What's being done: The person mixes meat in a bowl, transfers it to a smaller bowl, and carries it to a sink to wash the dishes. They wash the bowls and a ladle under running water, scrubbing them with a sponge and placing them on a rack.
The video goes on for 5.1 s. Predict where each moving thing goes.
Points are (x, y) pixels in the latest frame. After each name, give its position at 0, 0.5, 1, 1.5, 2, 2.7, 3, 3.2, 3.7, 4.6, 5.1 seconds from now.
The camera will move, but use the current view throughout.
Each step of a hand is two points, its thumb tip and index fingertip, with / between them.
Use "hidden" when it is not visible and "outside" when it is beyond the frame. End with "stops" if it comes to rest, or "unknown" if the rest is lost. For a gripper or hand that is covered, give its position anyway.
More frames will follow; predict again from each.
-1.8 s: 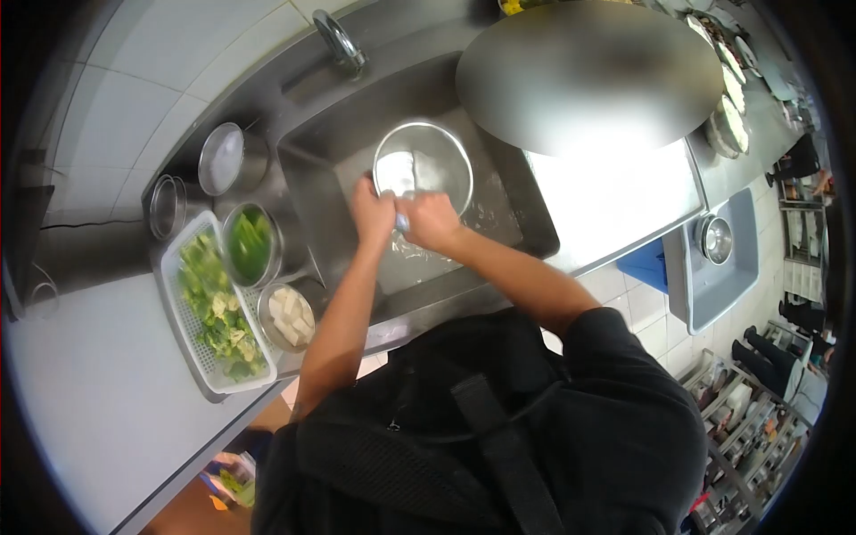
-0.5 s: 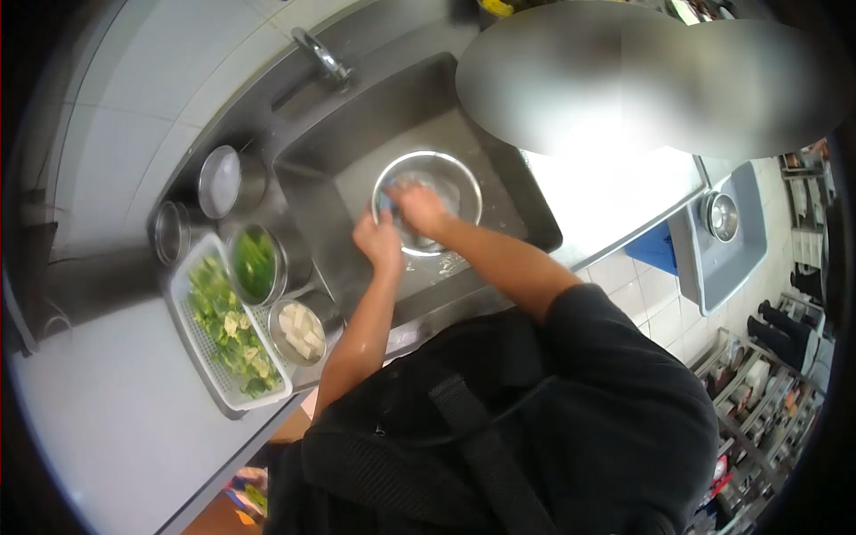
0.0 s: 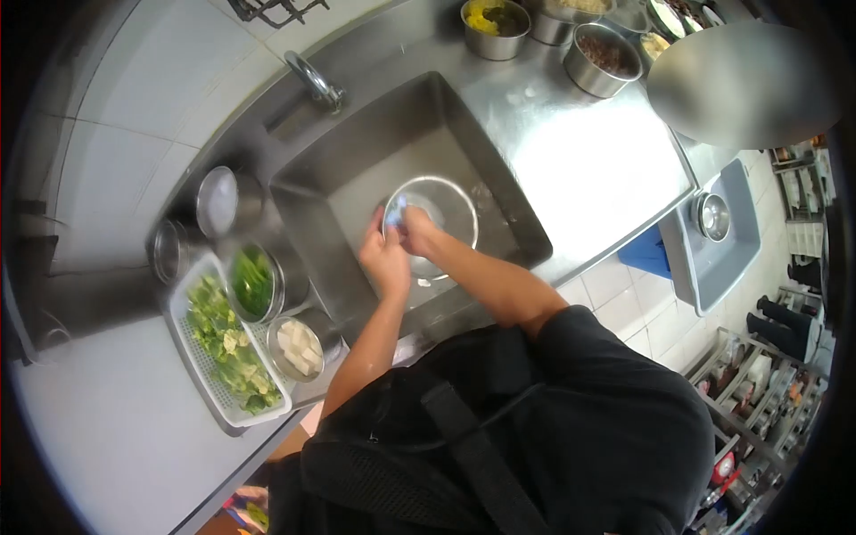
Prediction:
stainless steel pot: (431, 226) (410, 224) (382, 217) (420, 223) (427, 204) (396, 115) (385, 124) (380, 126) (404, 161) (389, 130) (380, 138)
blue and green sponge: (396, 214) (398, 210) (401, 204) hidden hidden (464, 249) (465, 252) (464, 251) (442, 211) (424, 178) (425, 181)
left hand: (391, 222)/(392, 221) (395, 212)/(393, 222) (357, 240)/(362, 232) (379, 248)/(379, 240) (386, 197)/(377, 180) (359, 95)/(344, 69) (350, 94)/(334, 67) (350, 99)/(332, 75) (375, 132)/(367, 135) (355, 111)/(336, 77) (348, 113)/(336, 81)
right hand: (388, 216)/(377, 215) (392, 256)/(389, 240) (396, 222)/(402, 207) (431, 170)/(423, 179) (439, 181)/(427, 189) (466, 215)/(460, 227) (464, 217)/(463, 231) (468, 217)/(464, 228) (469, 171)/(448, 187) (437, 141)/(426, 151) (439, 142)/(426, 154)

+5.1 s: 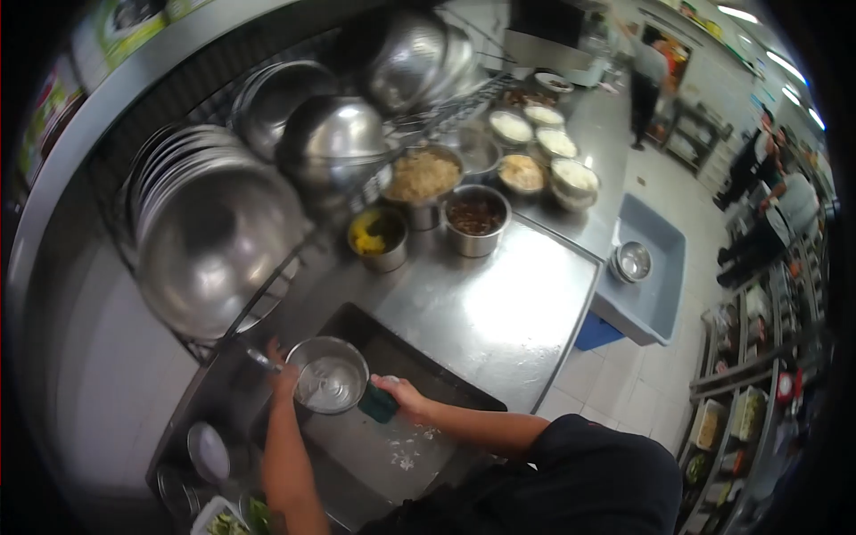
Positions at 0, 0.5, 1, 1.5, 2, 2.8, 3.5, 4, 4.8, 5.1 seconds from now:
stainless steel pot: (328, 374) (349, 387) (351, 411) (351, 401) (358, 428) (349, 413) (329, 404) (357, 391) (356, 399) (347, 393)
blue and green sponge: (379, 403) (343, 406) (309, 408) (278, 408) (214, 450) stops
left hand: (293, 361)/(273, 334) (320, 375)/(318, 370) (335, 393)/(331, 384) (321, 425)/(321, 421) (328, 428)/(331, 427) (335, 380)/(329, 378) (300, 397)/(298, 379) (322, 382)/(321, 367) (321, 417)/(311, 406) (318, 403)/(306, 396)
right hand: (375, 374)/(370, 384) (343, 406)/(345, 400) (336, 418)/(339, 413) (255, 407)/(263, 404) (225, 419)/(227, 423) (351, 397)/(346, 398) (339, 425)/(335, 424) (362, 398)/(358, 389) (326, 407)/(327, 400) (363, 421)/(366, 412)

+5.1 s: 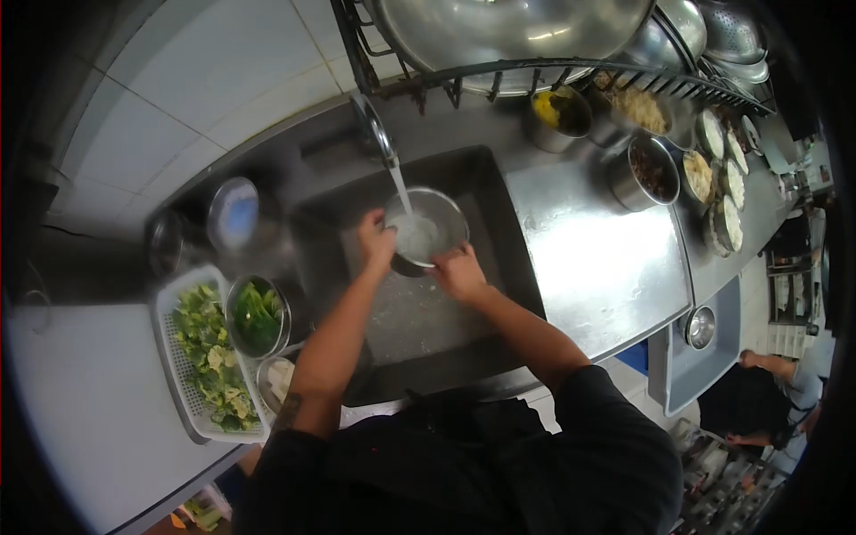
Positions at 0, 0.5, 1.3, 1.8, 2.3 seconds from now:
stainless steel pot: (425, 231) (410, 283) (400, 248) (457, 303) (379, 315)
left hand: (386, 221)/(378, 208) (419, 213)/(420, 212) (380, 118)/(390, 120) (387, 318)/(387, 312) (352, 404)/(357, 387)
right hand: (424, 270)/(432, 263) (396, 262)/(406, 264) (421, 251)/(417, 252) (488, 300)/(454, 302) (397, 327)/(376, 316)

